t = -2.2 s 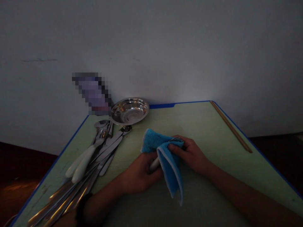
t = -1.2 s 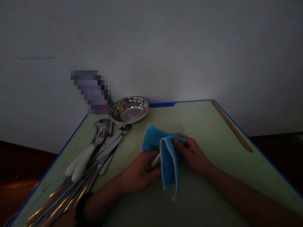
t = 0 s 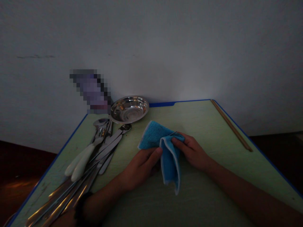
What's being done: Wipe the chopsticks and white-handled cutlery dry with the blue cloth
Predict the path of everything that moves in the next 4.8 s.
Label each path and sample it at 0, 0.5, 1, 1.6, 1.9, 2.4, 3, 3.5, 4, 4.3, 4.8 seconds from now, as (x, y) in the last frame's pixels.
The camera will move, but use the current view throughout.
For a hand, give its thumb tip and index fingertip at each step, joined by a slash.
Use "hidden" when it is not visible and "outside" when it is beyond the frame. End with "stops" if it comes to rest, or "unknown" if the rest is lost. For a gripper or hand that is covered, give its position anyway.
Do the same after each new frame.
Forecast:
blue cloth: (165, 148) (168, 149) (169, 152) (169, 153) (169, 154) (169, 154) (169, 154) (167, 150) (169, 151) (170, 147) (170, 150)
left hand: (163, 150)/(162, 166) (165, 153)/(161, 167) (166, 156)/(164, 169) (166, 153)/(161, 169) (165, 153)/(160, 169) (164, 151)/(158, 168) (164, 152)/(159, 169) (163, 154)/(160, 166) (164, 150)/(160, 166) (163, 149)/(163, 164) (163, 148)/(161, 165)
right hand: (172, 140)/(170, 145) (170, 144)/(169, 144) (170, 143)/(170, 146) (171, 142)/(173, 150) (173, 140)/(176, 151) (175, 139)/(175, 151) (168, 149)/(167, 148) (172, 143)/(167, 143) (172, 141)/(168, 143) (175, 136)/(172, 140) (174, 138)/(171, 142)

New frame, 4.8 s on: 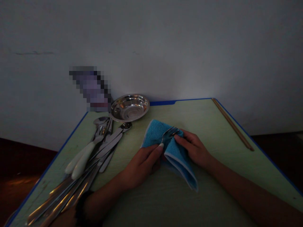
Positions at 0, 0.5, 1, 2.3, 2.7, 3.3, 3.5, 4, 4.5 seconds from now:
blue cloth: (170, 148) (171, 147) (173, 143) (171, 146) (170, 146) (172, 149) (173, 151) (174, 153) (178, 154)
white-handled fork: (161, 145) (161, 145) (164, 147) (163, 148) (158, 157) (163, 152) (164, 151) stops
left hand: (163, 147)/(161, 163) (163, 147)/(162, 164) (166, 150)/(167, 164) (165, 153)/(165, 165) (159, 152)/(164, 163) (169, 155)/(164, 170) (169, 155)/(163, 171) (166, 152)/(162, 169) (166, 152)/(165, 158)
right hand: (175, 137)/(172, 140) (175, 135)/(175, 140) (180, 137)/(172, 123) (175, 145)/(173, 137) (173, 143)/(168, 139) (172, 141)/(172, 147) (174, 138)/(179, 149) (173, 144)/(173, 148) (172, 141)/(177, 148)

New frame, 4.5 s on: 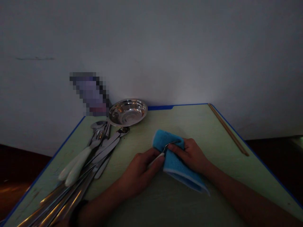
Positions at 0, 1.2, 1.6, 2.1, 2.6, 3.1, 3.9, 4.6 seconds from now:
blue cloth: (175, 159) (176, 164) (176, 160) (176, 165) (177, 151) (181, 153) (184, 171) (186, 164)
white-handled fork: (161, 155) (153, 149) (153, 150) (151, 154) (149, 149) (147, 154) (148, 161) (151, 152)
left hand: (163, 157)/(162, 164) (159, 152)/(158, 147) (152, 151)/(155, 149) (153, 154)/(156, 153) (146, 145)/(150, 147) (145, 145)/(149, 154) (157, 160)/(162, 161) (146, 148)/(154, 151)
right hand: (169, 146)/(174, 153) (170, 153)/(165, 149) (172, 147)/(166, 146) (170, 151)/(163, 151) (182, 129)/(178, 143) (181, 132)/(169, 140) (168, 157)/(163, 149) (170, 149)/(168, 148)

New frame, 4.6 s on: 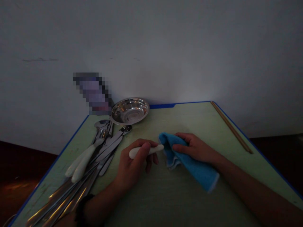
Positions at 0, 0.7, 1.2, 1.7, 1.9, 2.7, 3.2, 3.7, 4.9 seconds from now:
blue cloth: (188, 162) (189, 158) (189, 163) (186, 155) (187, 152) (188, 168) (188, 179) (187, 175) (182, 148)
white-handled fork: (154, 149) (156, 148) (156, 152) (161, 148) (164, 151) (169, 172) (166, 183) (168, 182) (166, 173)
left hand: (149, 146)/(157, 148) (149, 143)/(155, 146) (153, 152)/(161, 154) (157, 152)/(163, 150) (162, 154)/(165, 150) (165, 154)/(164, 153) (164, 156)/(162, 164) (163, 155)/(160, 164) (161, 147)/(158, 155)
right hand: (173, 147)/(171, 146) (176, 142)/(172, 143) (173, 143)/(173, 147) (180, 131)/(179, 139) (181, 130)/(180, 135) (172, 145)/(175, 151) (168, 155)/(173, 159) (170, 151)/(174, 156) (185, 127)/(177, 125)

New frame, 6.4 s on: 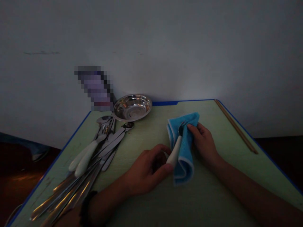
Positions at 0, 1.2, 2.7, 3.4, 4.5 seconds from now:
blue cloth: (183, 146) (183, 128) (161, 119) stops
white-handled fork: (177, 146) (165, 135) (157, 135) (154, 133) (159, 137)
left hand: (174, 166)/(172, 163) (164, 148)/(160, 160) (157, 139)/(160, 146) (151, 137)/(150, 135) (162, 144)/(160, 158)
right hand: (188, 126)/(185, 127) (189, 132)/(184, 120) (166, 119)/(164, 126) (165, 119)/(161, 121) (164, 120)/(163, 119)

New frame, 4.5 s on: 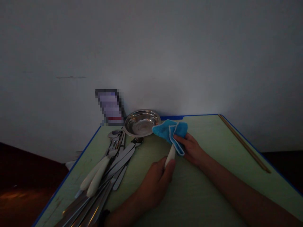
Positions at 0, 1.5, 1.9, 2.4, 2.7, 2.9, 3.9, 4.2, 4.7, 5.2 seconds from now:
blue cloth: (172, 133) (173, 129) (173, 126) (166, 138) (181, 153) (183, 164) (196, 180) (197, 169) (204, 173) (203, 173)
white-handled fork: (171, 153) (171, 147) (162, 138) (172, 153) hidden hidden hidden (173, 160) (172, 158) (172, 156)
left hand: (175, 161)/(173, 176) (172, 156)/(171, 168) (165, 151)/(166, 163) (175, 160)/(176, 171) (163, 156)/(165, 164) (156, 149)/(159, 156) (172, 160)/(172, 172) (168, 155)/(165, 169) (166, 152)/(167, 165) (166, 152)/(168, 164)
right hand: (175, 136)/(174, 134) (179, 130)/(175, 131) (181, 131)/(177, 128) (176, 135)/(172, 138) (178, 133)/(175, 139) (173, 147)/(174, 153) (182, 167)/(192, 169) (191, 160)/(196, 164) (196, 168)/(194, 164) (192, 160)/(198, 167)

